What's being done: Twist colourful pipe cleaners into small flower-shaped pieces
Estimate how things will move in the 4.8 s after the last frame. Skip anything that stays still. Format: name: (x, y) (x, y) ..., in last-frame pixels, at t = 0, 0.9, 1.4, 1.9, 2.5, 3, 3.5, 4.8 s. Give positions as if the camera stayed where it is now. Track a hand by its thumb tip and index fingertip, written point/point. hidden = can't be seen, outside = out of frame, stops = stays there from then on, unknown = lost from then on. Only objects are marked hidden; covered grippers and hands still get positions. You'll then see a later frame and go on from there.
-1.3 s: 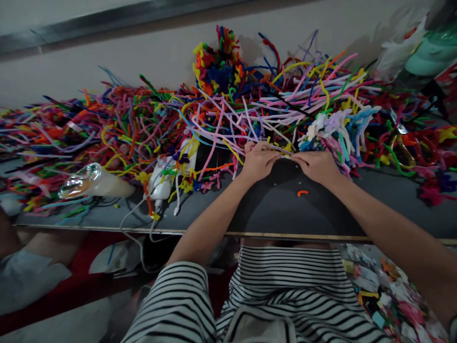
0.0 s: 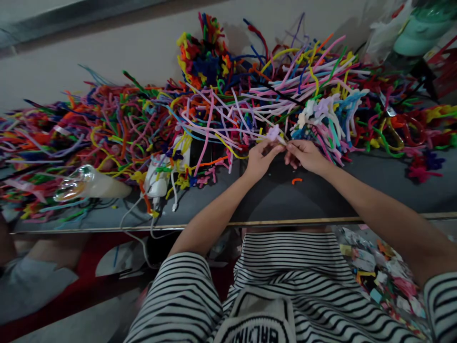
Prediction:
lilac pipe-cleaner flower with white stem: (275, 134) (254, 132) (356, 44) (326, 104) (332, 100) (329, 105) (341, 93) hidden
left hand: (281, 145)/(279, 143) (258, 130)/(265, 134) (271, 137)/(276, 140) (276, 140)/(281, 145) (282, 148)/(284, 153) (288, 161)/(289, 163) (288, 161)/(289, 163) unknown
right hand: (284, 145)/(283, 154) (281, 146)/(277, 153) (333, 113)/(317, 120) (349, 131)/(347, 137) (351, 124)/(353, 117) (339, 125)/(339, 123) (349, 114)/(353, 111) unknown

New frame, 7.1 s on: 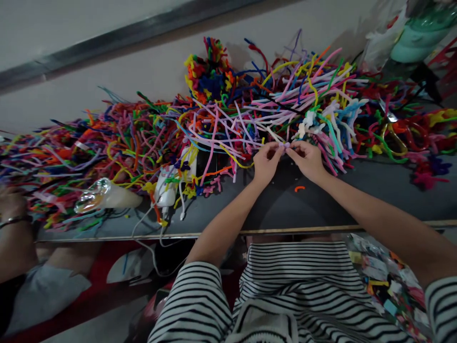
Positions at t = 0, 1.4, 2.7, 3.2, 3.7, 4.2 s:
lilac pipe-cleaner flower with white stem: (283, 147) (284, 148) (286, 151) (282, 145) (285, 143) (299, 151)
left hand: (284, 146)/(282, 145) (284, 147)/(286, 145) (287, 149)/(286, 149) (272, 140)/(281, 141) (267, 139)/(286, 144) (264, 139)/(288, 150)
right hand: (285, 149)/(287, 150) (286, 149)/(287, 152) (289, 151)/(291, 153) (292, 140)/(296, 151) (290, 147)/(292, 143) (289, 160)/(292, 163)

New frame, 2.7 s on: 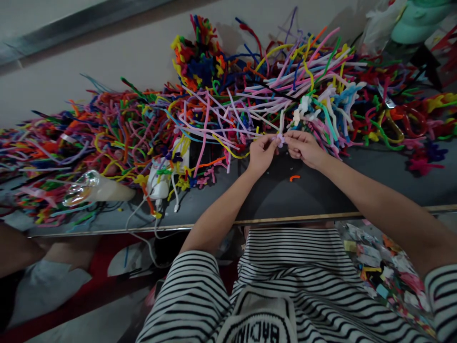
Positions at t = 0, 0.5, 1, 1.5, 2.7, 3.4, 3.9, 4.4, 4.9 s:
lilac pipe-cleaner flower with white stem: (280, 140) (276, 134) (279, 132) (293, 139) hidden hidden hidden hidden hidden
lilac pipe cleaner: hidden hidden hidden hidden hidden (249, 91) (190, 98) (246, 135) (255, 135)
left hand: (281, 138)/(281, 138) (266, 129)/(275, 131) (260, 127)/(280, 133) (256, 127)/(282, 138) (282, 140)/(280, 120) (281, 137)/(281, 130) (282, 135)/(281, 143) (283, 138)/(284, 143) (294, 168)/(298, 173)
right hand: (282, 138)/(285, 142) (286, 127)/(290, 139) (283, 135)/(286, 132) (282, 148)/(286, 152) (307, 74)/(312, 75) (262, 95)/(258, 98) (201, 91)/(202, 93) (258, 124)/(252, 125) (262, 137)/(268, 136)

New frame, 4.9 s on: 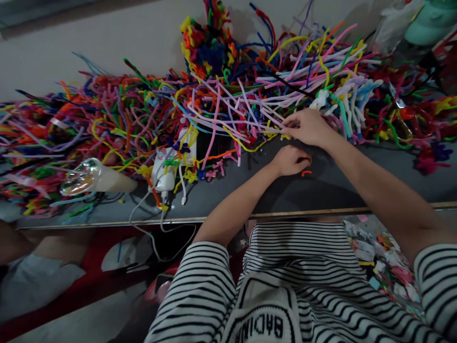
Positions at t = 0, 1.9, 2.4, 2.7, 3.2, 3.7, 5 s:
lilac pipe cleaner: (270, 128) hidden (260, 126) stops
pale pink pipe cleaner: hidden (239, 66) (262, 60) (287, 50) (288, 88) (319, 131) (296, 129)
right hand: (276, 130)/(281, 130) (213, 101)/(211, 108) (263, 87)/(256, 44) (285, 62)/(293, 21) (295, 56)/(293, 58) (297, 133)/(294, 136) (297, 136)/(296, 144)

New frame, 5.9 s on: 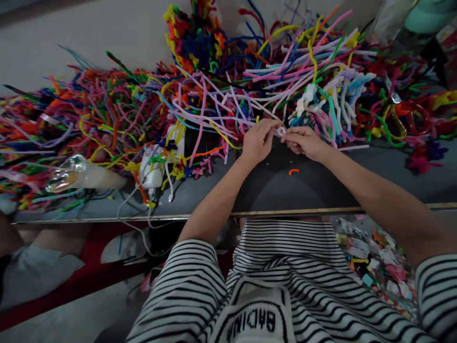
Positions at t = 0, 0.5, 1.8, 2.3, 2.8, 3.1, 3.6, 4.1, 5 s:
pale pink pipe cleaner: (281, 132) (285, 141) (289, 140) (283, 130) (281, 133) (280, 133) (282, 129) (281, 131) (280, 136)
left hand: (274, 128)/(282, 125) (281, 140)/(283, 140) (289, 134)/(283, 143) (280, 127)/(283, 128) (279, 127)/(282, 127) (280, 126)/(280, 127) (279, 122)/(282, 126) (280, 125)/(281, 123) (281, 127)/(280, 131)
right hand: (279, 136)/(283, 141) (285, 143)/(286, 148) (286, 143)/(288, 148) (281, 135)/(281, 140) (279, 136)/(280, 142) (278, 135)/(280, 142) (279, 132)/(280, 138) (279, 133)/(281, 139) (277, 137)/(279, 143)

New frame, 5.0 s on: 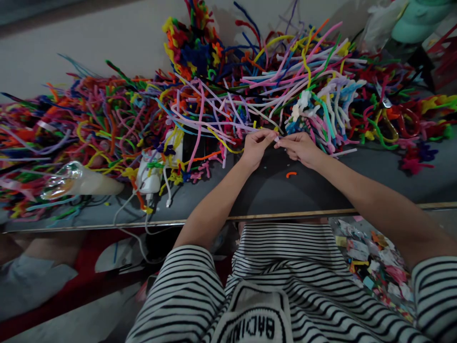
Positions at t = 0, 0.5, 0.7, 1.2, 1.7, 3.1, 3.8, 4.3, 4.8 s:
left hand: (277, 132)/(277, 136) (275, 126)/(277, 139) (275, 127)/(275, 140) (276, 132)/(276, 142) (276, 133)/(278, 132) (280, 137)/(282, 138) (282, 142)/(281, 142) (281, 140)/(279, 144) (276, 145)/(284, 143)
right hand: (273, 141)/(275, 147) (273, 141)/(278, 148) (275, 140)/(277, 147) (275, 143)/(277, 149) (277, 138)/(277, 145) (281, 134)/(276, 138) (279, 145)/(281, 148) stops

